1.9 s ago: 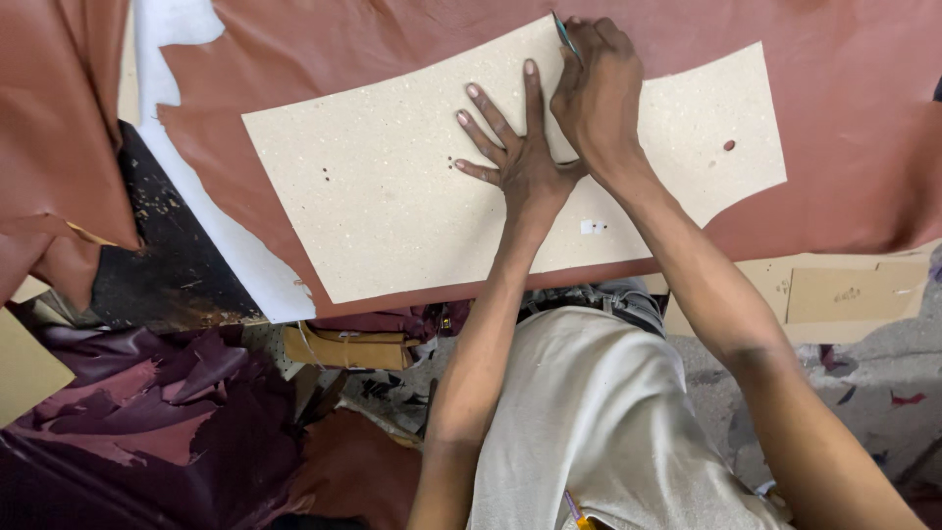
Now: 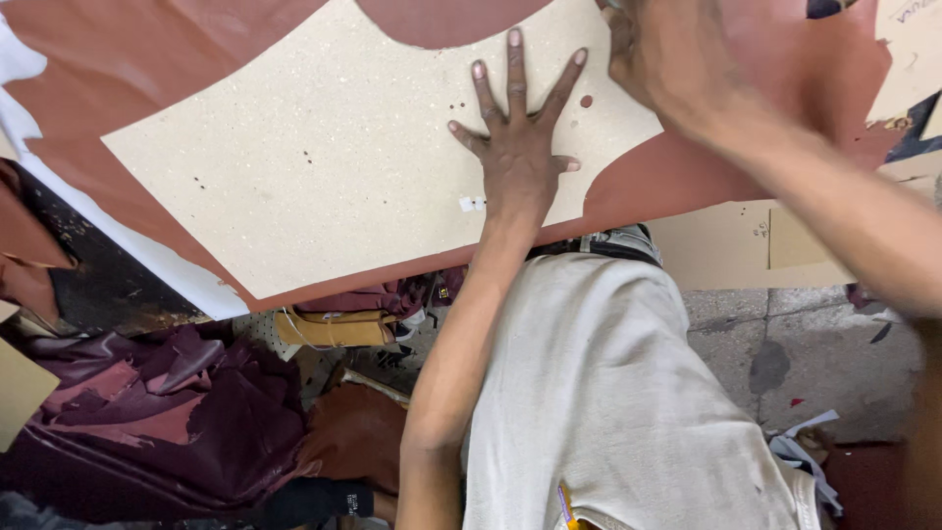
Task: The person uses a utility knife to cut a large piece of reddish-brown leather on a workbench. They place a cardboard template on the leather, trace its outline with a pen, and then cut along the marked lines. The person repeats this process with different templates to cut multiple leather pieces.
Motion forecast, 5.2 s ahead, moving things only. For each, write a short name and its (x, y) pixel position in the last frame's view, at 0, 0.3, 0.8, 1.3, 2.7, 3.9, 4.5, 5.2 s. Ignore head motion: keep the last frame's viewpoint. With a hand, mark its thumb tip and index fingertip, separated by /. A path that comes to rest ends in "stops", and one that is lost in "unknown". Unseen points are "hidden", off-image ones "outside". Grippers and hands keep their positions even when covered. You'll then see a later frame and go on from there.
teal utility knife: hidden (652, 107) (683, 148) hidden (595, 229) (298, 269) (455, 244) (727, 200)
left hand: (572, 166)/(581, 60) (570, 170)/(583, 60) (580, 164)/(580, 60) (593, 170)/(570, 69) (565, 150)/(521, 70) (288, 202)/(250, 192) unknown

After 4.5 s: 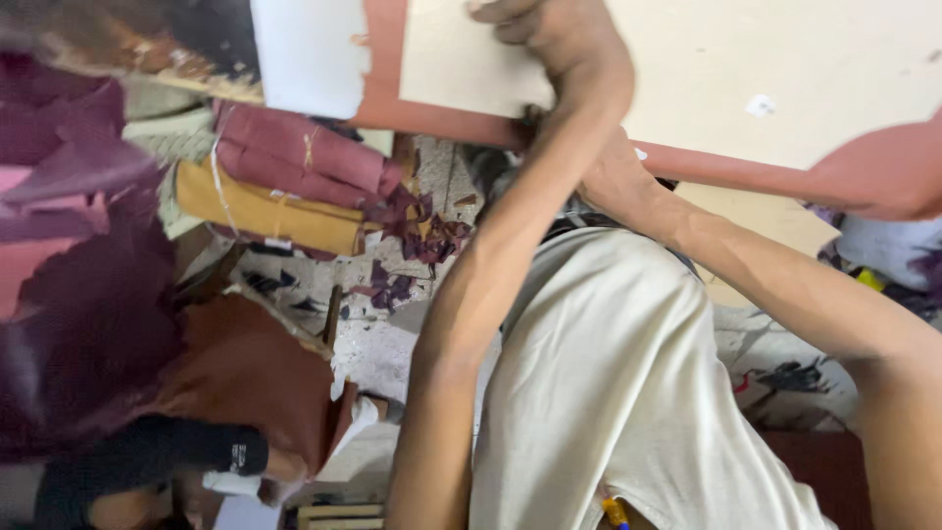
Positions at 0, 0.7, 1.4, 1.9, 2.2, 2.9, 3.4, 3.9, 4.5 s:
reddish-brown leather hide: (706, 169) (706, 169) outside outside outside outside outside outside outside
teal utility knife: (640, 152) (848, 204) (922, 181) (866, 189) (883, 198) (889, 203) outside (883, 174) (904, 173)
small white printed card: hidden hidden hidden (878, 164) (878, 164) (878, 164) (878, 164) (870, 161) (889, 144)
right hand: (550, 154)/(537, 120) (779, 213)/(777, 177) (915, 168)/(934, 166) (856, 174)/(871, 160) (873, 175)/(879, 170) (877, 186)/(890, 187) (933, 181)/outside (861, 177)/(881, 187) (883, 164)/(896, 174)

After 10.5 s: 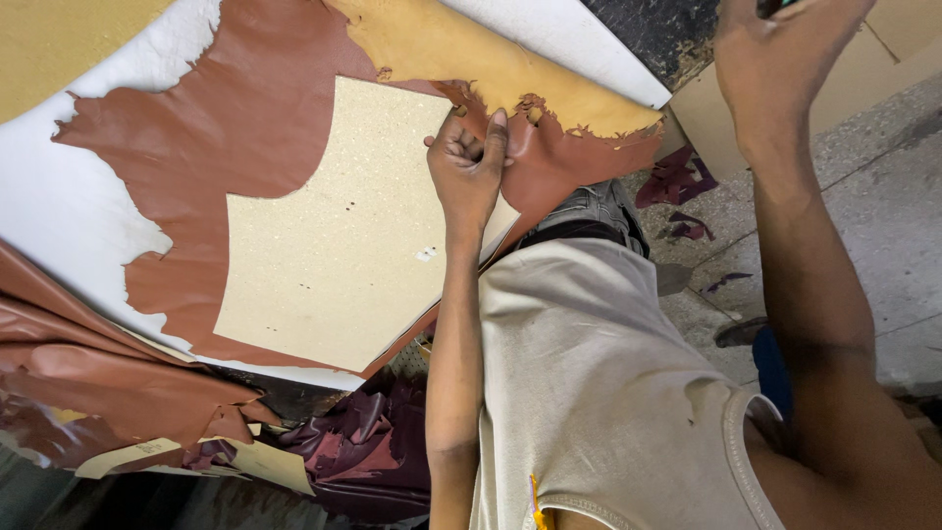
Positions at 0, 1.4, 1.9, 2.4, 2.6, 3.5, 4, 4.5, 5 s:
reddish-brown leather hide: (283, 147) (189, 272) stops
teal utility knife: (780, 4) hidden (773, 46) (675, 14) (640, 19) (354, 275) (270, 299) stops
thin marking pen: hidden hidden hidden hidden (413, 124) (344, 287) (267, 302) stops
small white printed card: hidden hidden (672, 33) (606, 26) (589, 18) hidden hidden hidden hidden
left hand: (500, 118)/(499, 111) (545, 92)/(556, 50) unknown

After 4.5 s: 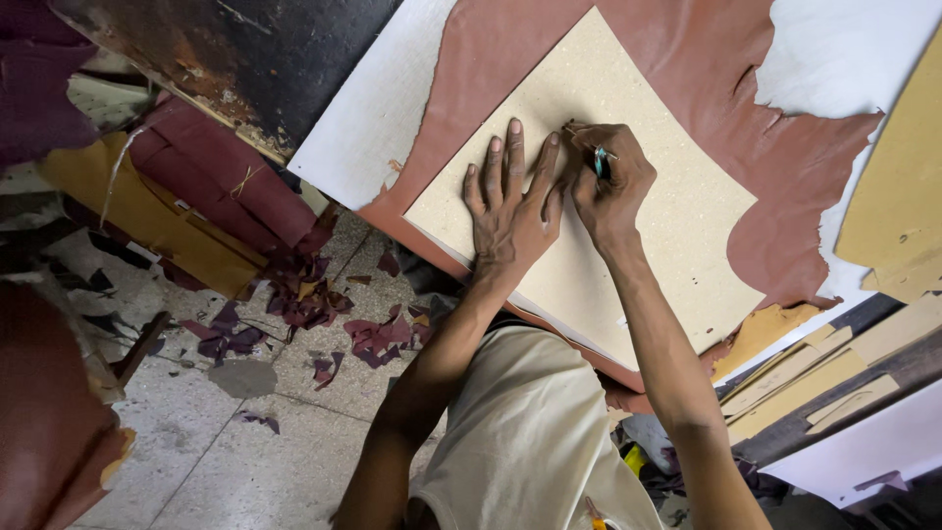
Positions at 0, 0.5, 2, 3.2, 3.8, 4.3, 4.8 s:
teal utility knife: (601, 162) (598, 166) (598, 167) (595, 158) (665, 276) (638, 260) (633, 262)
thin marking pen: (583, 140) (582, 141) (586, 148) (583, 140) (637, 240) (627, 234) (626, 230)
left hand: (554, 187)/(553, 137) (552, 188)/(551, 142) (548, 193)/(545, 146) (549, 188)/(543, 146) (567, 221)/(579, 182) (595, 233)/(597, 192) (594, 233)/(596, 191)
right hand: (598, 163)/(583, 142) (596, 169)/(580, 146) (590, 165)/(579, 147) (594, 166)/(576, 140) (646, 244)/(646, 250) (631, 250)/(628, 238) (629, 255)/(628, 236)

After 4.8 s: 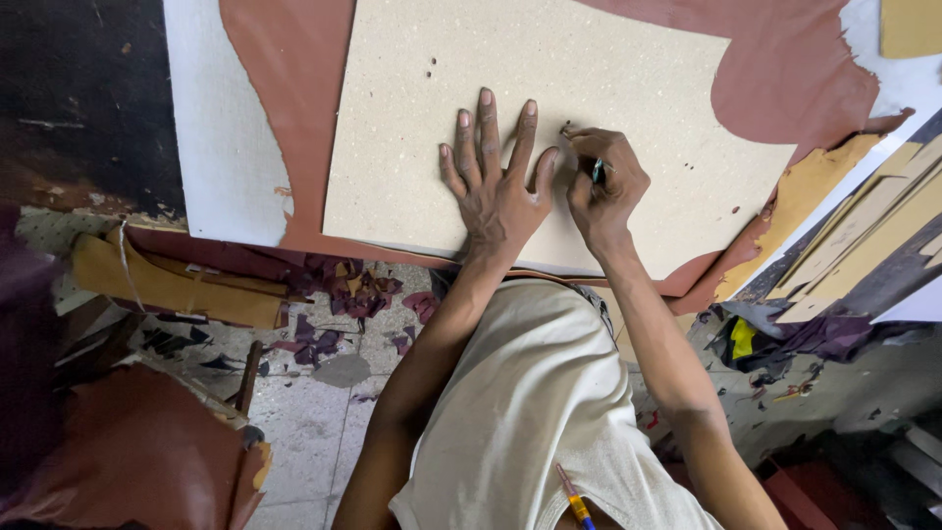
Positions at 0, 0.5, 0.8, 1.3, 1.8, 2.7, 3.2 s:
teal utility knife: (598, 171) (618, 167) (610, 158) (606, 159) (725, 264) (734, 300) (715, 298)
thin marking pen: (577, 137) (600, 144) (592, 136) (589, 135) (732, 232) (737, 269) (712, 276)
left hand: (551, 150)/(530, 105) (551, 151)/(530, 106) (552, 152)/(530, 107) (548, 151)/(526, 106) (535, 142)/(514, 94) (496, 131)/(482, 59) (530, 128)/(541, 32)
right hand: (592, 164)/(579, 144) (605, 153)/(594, 141) (600, 152)/(587, 139) (598, 153)/(585, 136) (712, 249)/(723, 234) (725, 287)/(736, 285) (711, 294)/(719, 287)

